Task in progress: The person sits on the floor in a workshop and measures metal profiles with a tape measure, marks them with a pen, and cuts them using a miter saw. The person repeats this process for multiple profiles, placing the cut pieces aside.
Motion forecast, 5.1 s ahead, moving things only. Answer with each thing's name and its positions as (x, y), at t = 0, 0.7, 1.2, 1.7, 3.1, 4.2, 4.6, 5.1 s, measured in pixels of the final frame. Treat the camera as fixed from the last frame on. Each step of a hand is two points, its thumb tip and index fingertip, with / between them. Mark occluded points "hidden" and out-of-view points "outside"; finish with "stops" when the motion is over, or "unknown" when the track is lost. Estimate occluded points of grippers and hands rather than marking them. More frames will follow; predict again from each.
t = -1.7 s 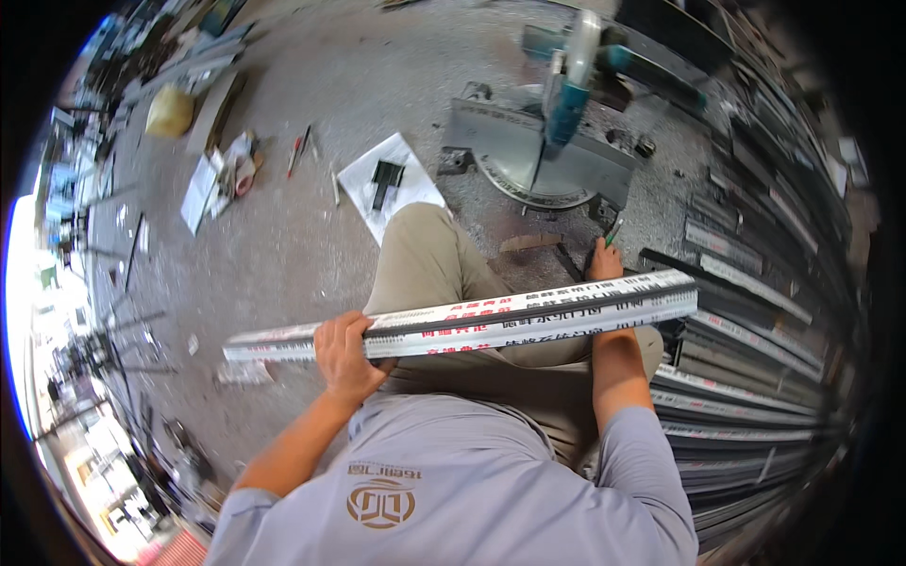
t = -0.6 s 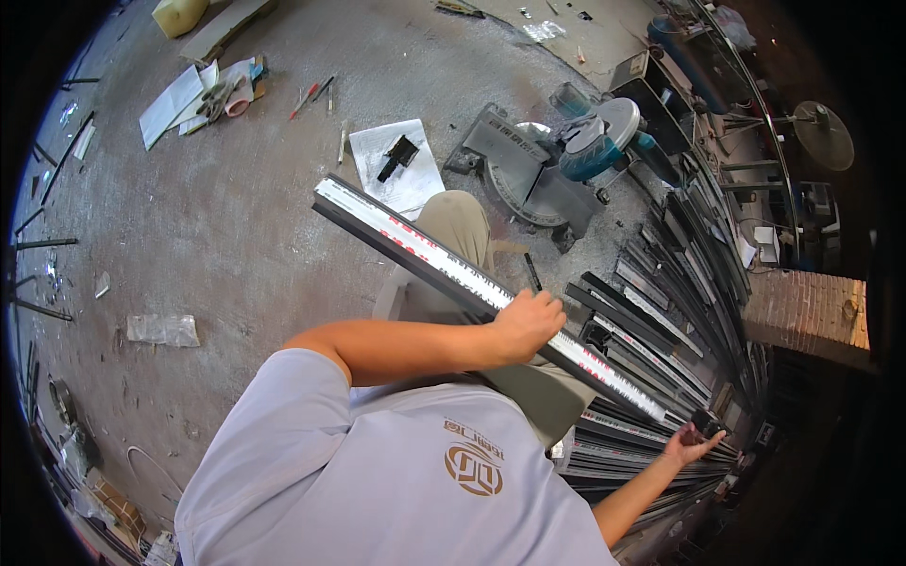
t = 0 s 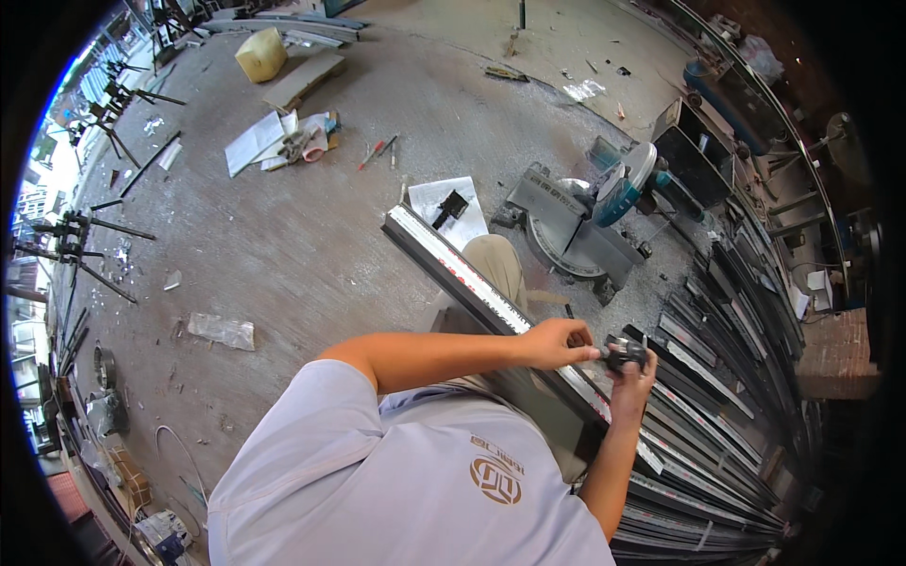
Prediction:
dark metal profile with white printed film: (517, 328) (517, 328) (497, 328) (542, 365) (540, 362) (510, 349) (483, 329) (477, 312)
black tape measure with green blade: (624, 354) (597, 366) (581, 377) (585, 393) (639, 453) (640, 448) stops
pen with green grip: (644, 348) (628, 360) (617, 359) (621, 374) (666, 445) (669, 462) (667, 452) (663, 437)
left hand: (594, 360)/(587, 346) (494, 198)/(486, 202) (378, 188)/(371, 201) (498, 298)/(503, 262) (483, 328)/(509, 305) (542, 383)/(574, 384) (548, 388)/(585, 392) (544, 378)/(573, 380)
right hand: (631, 362)/(640, 350) (578, 364)/(606, 356) (566, 380)/(594, 367) (569, 396)/(596, 386) (624, 460)/(646, 446) (634, 442)/(656, 445) (627, 428)/(650, 428) (632, 435)/(651, 433)

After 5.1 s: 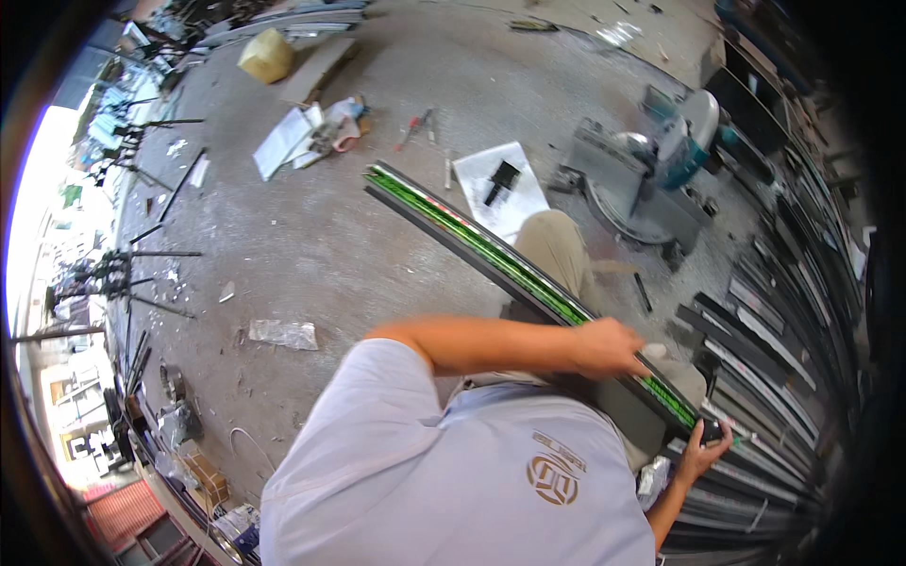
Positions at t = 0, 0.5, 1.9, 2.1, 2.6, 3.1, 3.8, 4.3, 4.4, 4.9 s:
dark metal profile with white printed film: (545, 294) (547, 303) (570, 327) (571, 327) (573, 328) (574, 327) (553, 313) (547, 308) (546, 309) (573, 329)
black tape measure with green blade: (709, 429) (694, 411) (692, 410) (691, 410) (686, 409) (678, 416) stops
pen with green grip: (735, 428) (732, 412) (674, 360) (668, 374) (634, 358) (631, 358) (643, 366) (646, 368) (646, 369) (638, 363)
left hand: (619, 371)/(648, 372) (608, 366)/(636, 363) (544, 328)/(579, 325) (543, 327)/(578, 327) (543, 327)/(577, 328) (548, 328)/(578, 329) (559, 344)/(583, 339) (562, 344)/(582, 339) (562, 344)/(582, 339) (552, 333)/(579, 333)
right hand: (705, 422)/(723, 420) (683, 403)/(707, 399) (672, 352)/(672, 338) (652, 350)/(656, 344) (607, 345)/(608, 339) (606, 346)/(605, 345) (616, 354)/(613, 349) (620, 354)/(617, 347) (621, 355)/(618, 348) (612, 350)/(609, 347)

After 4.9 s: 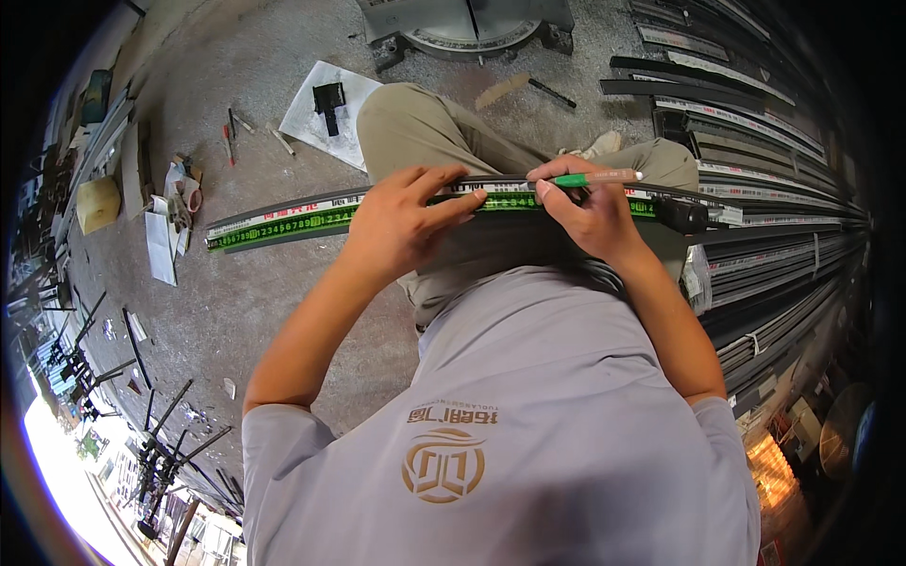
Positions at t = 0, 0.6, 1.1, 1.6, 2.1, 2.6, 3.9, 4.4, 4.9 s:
dark metal profile with white printed film: (474, 195) (476, 194) (480, 192) (481, 193) (482, 192) (472, 199) (483, 241) (533, 63) (526, 67)
black tape measure with green blade: (682, 215) (682, 215) (683, 213) (684, 214) (683, 216) (679, 220) (693, 277) (538, 120) (536, 119)
pen with green grip: (585, 180) (573, 182) (572, 182) (573, 182) (586, 177) (688, 253) (708, 334) hidden hidden
left hand: (456, 216)/(483, 195) (452, 217)/(484, 195) (453, 215)/(485, 193) (452, 216)/(484, 194) (452, 215)/(484, 193) (455, 218)/(484, 195) (403, 275)/(387, 228) (410, 120)/(389, 46) (408, 120)/(378, 63)
right hand: (539, 185)/(535, 183) (531, 190)/(529, 183) (529, 190)/(527, 184) (532, 191)/(529, 184) (543, 180)/(532, 174) (663, 217)/(697, 197) (676, 280)/(727, 275) (525, 135)/(534, 108) (469, 61)/(470, 54)

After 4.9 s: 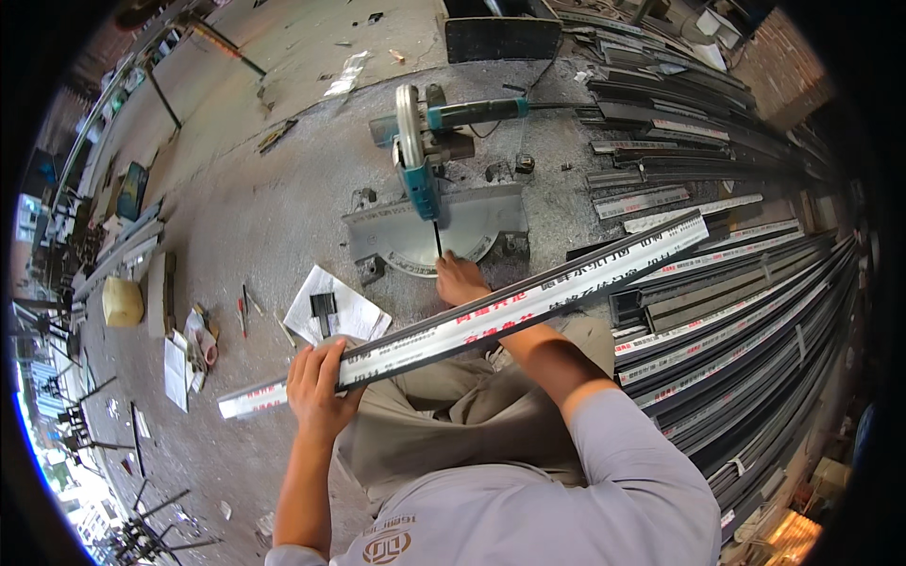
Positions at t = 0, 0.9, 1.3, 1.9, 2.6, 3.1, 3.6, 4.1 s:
dark metal profile with white printed film: (460, 330) (457, 307) (423, 299) (410, 265) (421, 240) (416, 221) (416, 209) (407, 212)
teal and silver miter saw: (415, 156) (415, 156) (415, 156) (415, 156) (435, 149) (445, 148) (452, 143) (454, 141)
left hand: (369, 375)/(343, 337) (361, 358)/(336, 324) (340, 355)/(318, 320) (381, 295)/(379, 256) (406, 259)/(400, 227) (383, 241)/(357, 202) (384, 227)/(361, 206) (392, 224)/(362, 206)
right hand: (445, 275)/(446, 267) (468, 265)/(462, 254) (664, 149)/(665, 133) (455, 182)/(437, 117) (436, 127)/(478, 94) (438, 101)/(495, 117) (445, 97)/(496, 112) (442, 89)/(479, 116)

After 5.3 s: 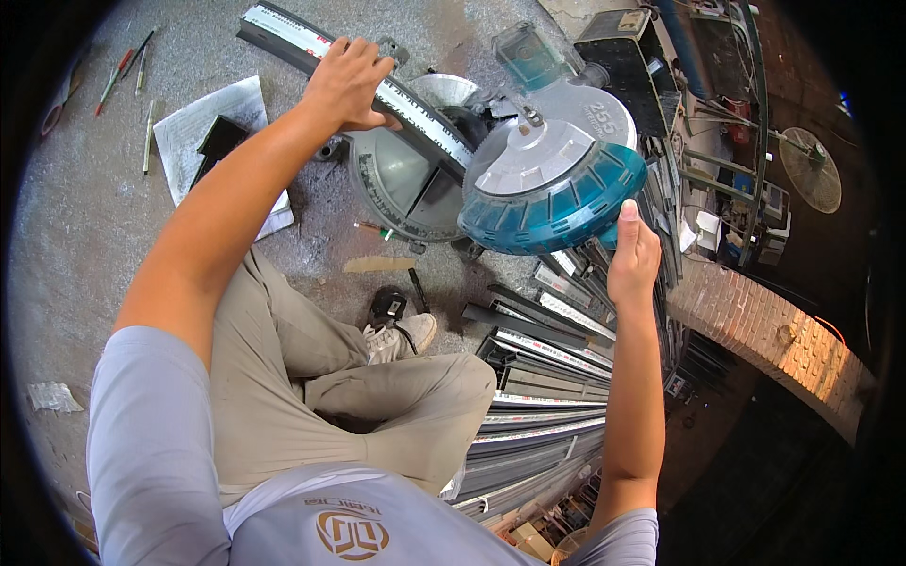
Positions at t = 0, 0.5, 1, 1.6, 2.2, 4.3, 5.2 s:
dark metal profile with white printed film: (422, 122) (421, 123) (423, 125) (424, 125) (426, 126) (413, 119) (73, 150)
teal and silver miter saw: (552, 173) (553, 170) (550, 169) (545, 169) (540, 172) (563, 137) (557, 147)
left hand: (389, 117)/(382, 62) (390, 118)/(381, 63) (390, 118)/(384, 63) (394, 119)/(386, 62) (390, 121)/(385, 59) (362, 109)/(362, 51) (61, 209)/(45, 170)
right hand: (627, 200)/(617, 234) (634, 195)/(616, 228) (628, 194)/(613, 226) (616, 198)/(601, 214) (598, 199)/(585, 227) (651, 125)/(629, 141) (655, 151)/(646, 146)

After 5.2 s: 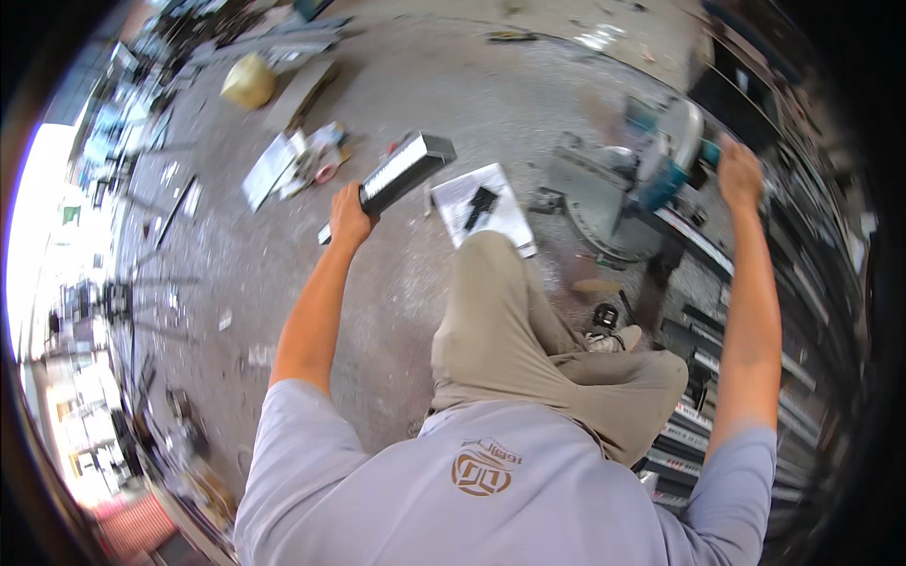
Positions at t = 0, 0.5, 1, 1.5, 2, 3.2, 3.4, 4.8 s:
dark metal profile with white printed film: (385, 184) (290, 260) (280, 258) (280, 262) (461, 261) (575, 348) (590, 376) (574, 389)
black marker: (626, 304) (626, 304) (626, 304) (626, 304) (626, 304) (710, 347) (719, 381) (603, 409)
left hand: (373, 214)/(362, 188) (314, 269)/(293, 267) (309, 261)/(284, 261) (307, 271)/(286, 272) (424, 296)/(414, 270) (548, 367)/(595, 333) (570, 396)/(618, 359) (565, 347)/(547, 364)
right hand: (726, 140)/(729, 142) (702, 345)/(712, 341) (689, 364)/(699, 361) (683, 364)/(693, 360) (646, 342)/(655, 339) (700, 339)/(704, 337) (715, 367)/(718, 372) (599, 405)/(599, 400)

